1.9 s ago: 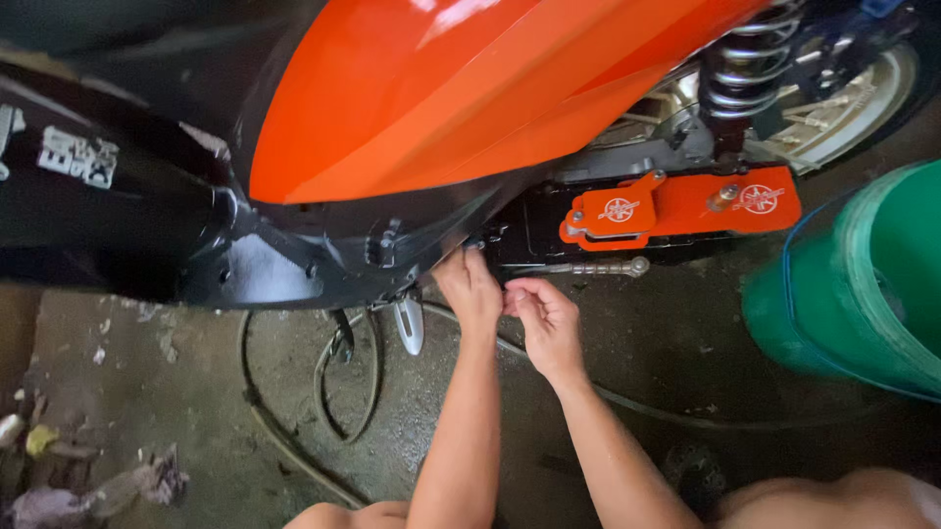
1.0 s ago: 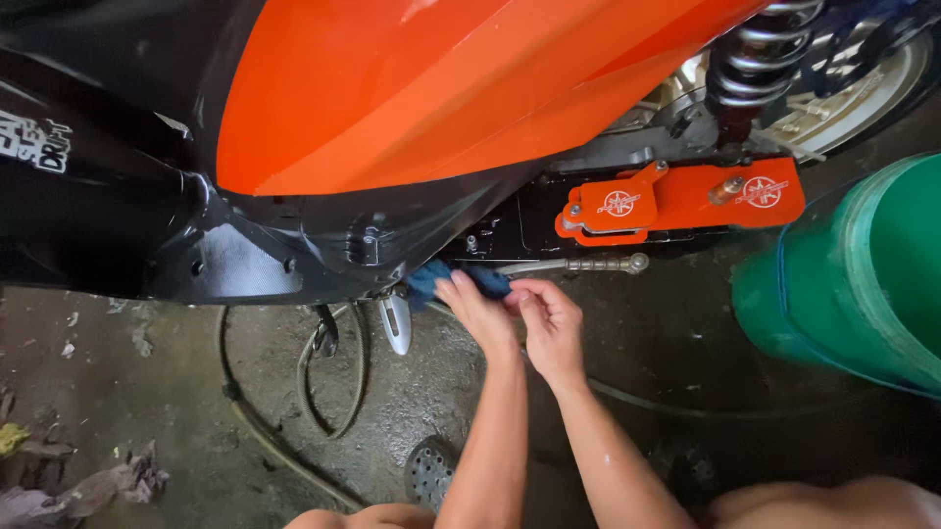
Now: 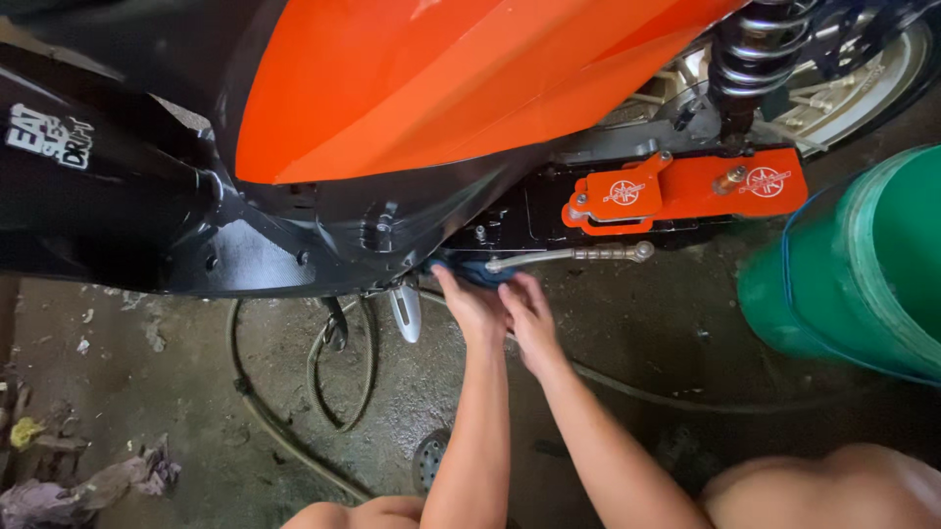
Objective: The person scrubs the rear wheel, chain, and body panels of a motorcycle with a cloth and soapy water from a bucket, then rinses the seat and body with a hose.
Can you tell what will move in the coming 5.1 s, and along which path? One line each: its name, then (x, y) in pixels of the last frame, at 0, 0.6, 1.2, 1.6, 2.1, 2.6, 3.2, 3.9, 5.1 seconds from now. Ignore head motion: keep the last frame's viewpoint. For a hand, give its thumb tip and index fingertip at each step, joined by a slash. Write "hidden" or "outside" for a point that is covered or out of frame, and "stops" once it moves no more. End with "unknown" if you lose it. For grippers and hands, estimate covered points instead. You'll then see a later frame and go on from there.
blue cloth: (473, 273) (530, 296) (517, 294) (508, 293) (467, 304) (485, 308) (506, 313) (555, 331) (570, 290)
left hand: (444, 273)/(470, 252) (524, 292)/(529, 283) (580, 290)/(587, 280) (498, 298)/(485, 281) (462, 295)/(449, 281) (469, 274)/(468, 266) (517, 324)/(521, 311) (523, 325)/(529, 312) (540, 291)/(513, 253)
right hand: (507, 294)/(512, 282) (538, 275)/(539, 277) (588, 281)/(596, 266) (532, 284)/(536, 273) (507, 347)/(508, 330) (536, 360)/(533, 354) (528, 309)/(518, 318) (542, 332)/(548, 316) (542, 254)/(548, 245)

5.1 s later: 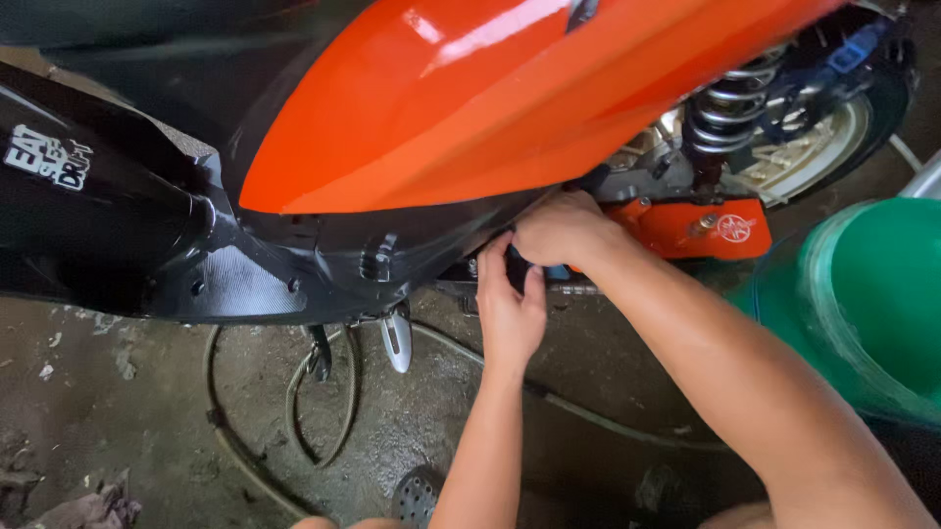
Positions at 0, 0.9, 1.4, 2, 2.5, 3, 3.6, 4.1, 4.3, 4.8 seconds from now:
blue cloth: (556, 270) (559, 198) (575, 194) (559, 206) (547, 216) hidden hidden hidden (547, 134) (584, 153)
left hand: (530, 266)/(505, 230) (521, 271)/(504, 242) (516, 272)/(504, 249) (518, 273)/(510, 252) (523, 280)/(516, 259) (516, 241)/(504, 216) (480, 237)/(472, 215) (466, 244)/(475, 222) (470, 237)/(472, 228) (477, 276)/(474, 256)
right hand: (530, 237)/(535, 230) (572, 202)/(586, 184) (591, 181)/(590, 148) (580, 183)/(578, 161) (557, 193)/(551, 178) (581, 127)/(577, 101) (493, 130)/(469, 136) (507, 107)/(513, 81) (523, 135)/(528, 108) (573, 145)/(554, 133)

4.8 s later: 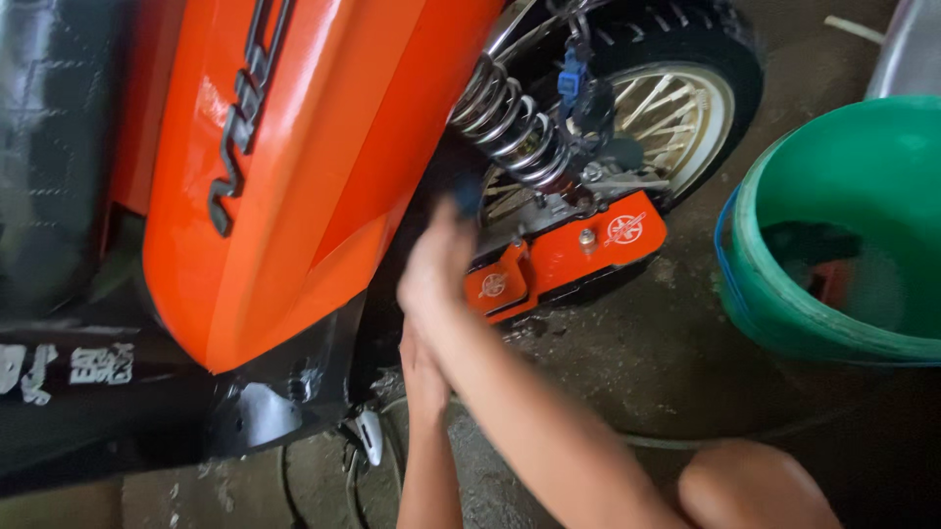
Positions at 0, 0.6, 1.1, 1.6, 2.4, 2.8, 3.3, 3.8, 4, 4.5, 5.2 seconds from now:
blue cloth: (462, 195) (421, 246) (413, 252) (430, 267) (376, 259) (337, 247) outside outside outside (754, 275) (792, 286)
green plastic bucket: (841, 232) (841, 232) (841, 232) (841, 232) (841, 232) (841, 232) (841, 232) (841, 232) (877, 169) (872, 246) (833, 260)
left hand: (439, 329)/(441, 311) (358, 356)/(389, 328) (348, 367)/(378, 317) (376, 338)/(376, 314) (352, 343)/(380, 310) (395, 339)/(418, 315) (449, 273)/(441, 232) (722, 242)/(680, 189) (797, 212)/(700, 171) (753, 309)/(691, 250) (730, 298)/(675, 245)
right hand: (444, 197)/(433, 191) (402, 245)/(389, 246) (396, 249)/(375, 250) (431, 272)/(407, 292) (334, 296)/(317, 248) (295, 329)/(261, 268) outside outside outside (730, 268)/(728, 250) (771, 283)/(749, 264)

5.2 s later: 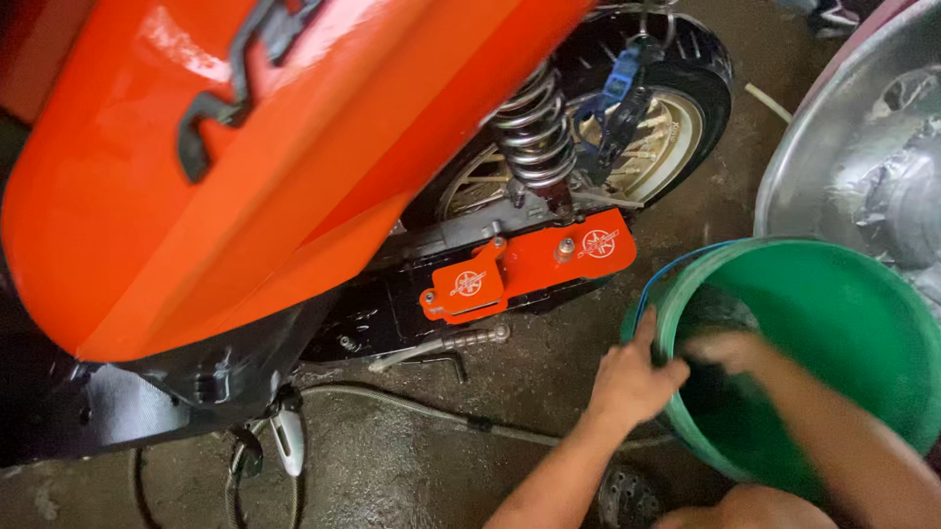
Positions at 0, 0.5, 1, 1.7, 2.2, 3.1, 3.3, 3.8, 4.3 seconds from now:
blue cloth: (709, 375) (532, 239) (573, 238) (555, 234) (630, 240) (496, 304) (570, 302) (512, 298) (543, 247)
left hand: (678, 371)/(641, 307) (656, 290)/(656, 264) (611, 333)/(597, 288) (610, 332)/(589, 284) (594, 334)/(586, 294) (524, 334)/(533, 329) (518, 341)/(525, 328) (529, 337)/(534, 321) (492, 293)/(477, 281)
right hand: (694, 367)/(679, 344) (563, 254)/(566, 215) (582, 301)/(576, 236) (548, 261)/(544, 244) (612, 259)/(621, 250) (534, 318)/(498, 296) (591, 291)/(567, 268) (539, 307)/(529, 272) (575, 270)/(558, 231)

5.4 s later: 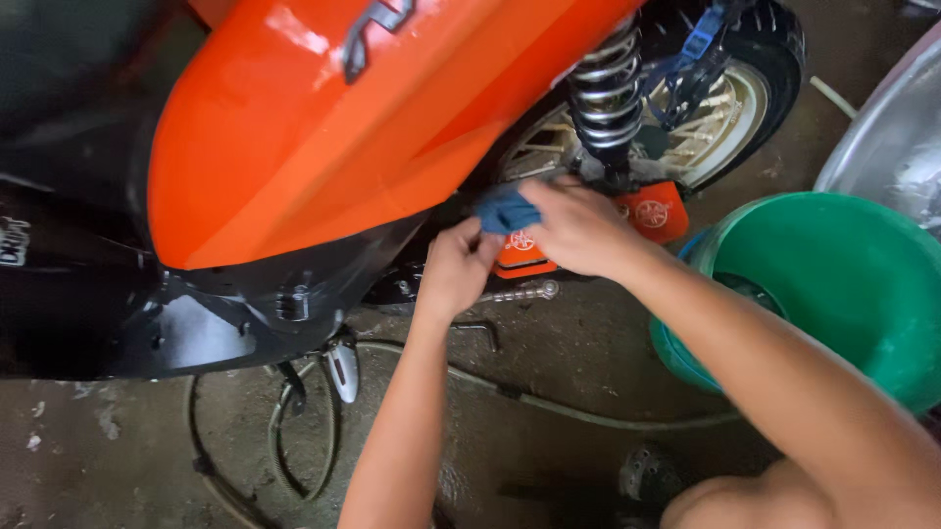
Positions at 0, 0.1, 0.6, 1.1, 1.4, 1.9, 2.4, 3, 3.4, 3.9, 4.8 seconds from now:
blue cloth: (507, 210) (487, 217) (473, 248) (485, 220) (518, 208) (516, 210) (502, 219) (479, 239) (413, 275) (506, 291) hidden
left hand: (496, 231)/(499, 226) (490, 251)/(493, 245) (452, 255)/(459, 253) (469, 252)/(452, 235) (491, 231)/(472, 199) (494, 236)/(493, 231) (491, 244)/(485, 235) (488, 259)/(476, 237) (414, 310)/(407, 294) (477, 321)/(469, 303) (492, 354)/(494, 349)
right hand: (544, 230)/(537, 202) (504, 218)/(502, 201) (477, 247)/(489, 242) (492, 209)/(489, 180) (551, 204)/(547, 185) (535, 188)/(526, 165) (517, 211)/(525, 210) (491, 255)/(507, 253) (413, 297)/(428, 288) (537, 276)/(526, 276) (507, 241)/(499, 238)

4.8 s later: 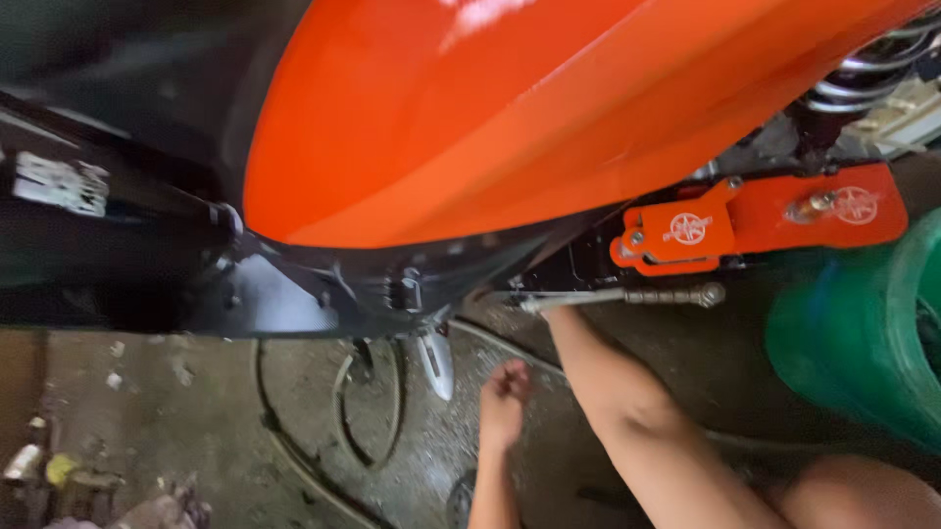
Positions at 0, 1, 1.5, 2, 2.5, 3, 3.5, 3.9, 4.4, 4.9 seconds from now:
blue cloth: hidden (535, 339) (633, 370) (875, 485) (915, 377) (756, 398) (923, 419) (905, 195) outside outside
green plastic bucket: (868, 331) (868, 331) (868, 331) (868, 331) outside outside outside outside stops
left hand: (520, 384)/(523, 377) (501, 378)/(489, 360) (583, 453)/(576, 420) outside/(742, 521) (859, 460)/(794, 396) (863, 505)/(816, 404) (870, 495)/(808, 418) (856, 296)/(795, 223) (779, 239)/(731, 167) (834, 262)/(790, 176)
right hand: (541, 248)/(532, 244) (558, 305)/(537, 297) (687, 349)/(672, 334) (917, 482)/(906, 470) (892, 323)/(865, 318) (745, 333)/(745, 317) outside/(923, 384) (912, 247)/(914, 202) outside outside

